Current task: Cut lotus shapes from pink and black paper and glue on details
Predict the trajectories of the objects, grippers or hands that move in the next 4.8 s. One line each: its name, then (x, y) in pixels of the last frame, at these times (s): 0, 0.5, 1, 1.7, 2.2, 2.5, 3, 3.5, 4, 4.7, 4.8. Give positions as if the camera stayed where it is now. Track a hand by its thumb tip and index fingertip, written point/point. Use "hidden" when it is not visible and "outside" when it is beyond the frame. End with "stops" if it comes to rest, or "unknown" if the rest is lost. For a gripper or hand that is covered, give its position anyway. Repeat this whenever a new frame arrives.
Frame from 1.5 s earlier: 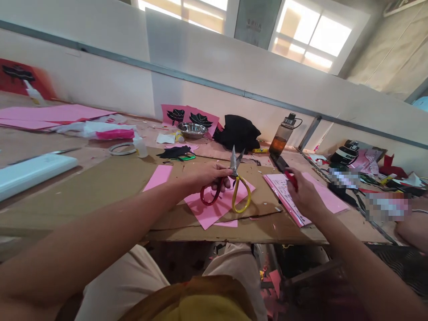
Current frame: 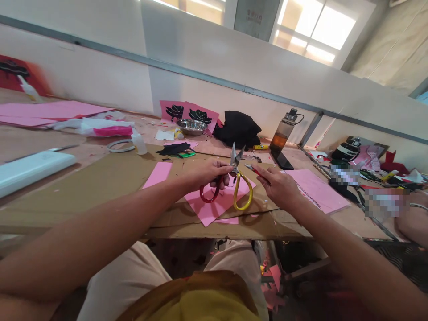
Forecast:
scissors with red and yellow handles: (234, 177) (232, 172) (205, 156) (202, 159) (204, 160) (203, 159) (203, 159) (203, 159) (200, 156) (222, 160) (222, 160)
red utility knife: (259, 175) (254, 167) (261, 161) (240, 162) (242, 159) (239, 161) (241, 160) (245, 154) (248, 157) (258, 156) (258, 156)
left hand: (238, 169)/(233, 178) (234, 167)/(232, 176) (221, 150)/(211, 160) (228, 163)/(206, 168) (227, 167)/(205, 167) (226, 165)/(203, 166) (225, 166)/(203, 166) (225, 167)/(202, 166) (216, 140)/(204, 159) (231, 151)/(227, 157) (233, 157)/(226, 163)
right hand: (259, 177)/(251, 167) (258, 172)/(252, 160) (260, 168)/(254, 151) (244, 169)/(234, 155) (246, 168)/(236, 154) (247, 167)/(237, 154) (246, 168)/(236, 155) (245, 168)/(236, 154) (238, 166)/(239, 159) (241, 167)/(247, 165) (246, 167)/(250, 166)

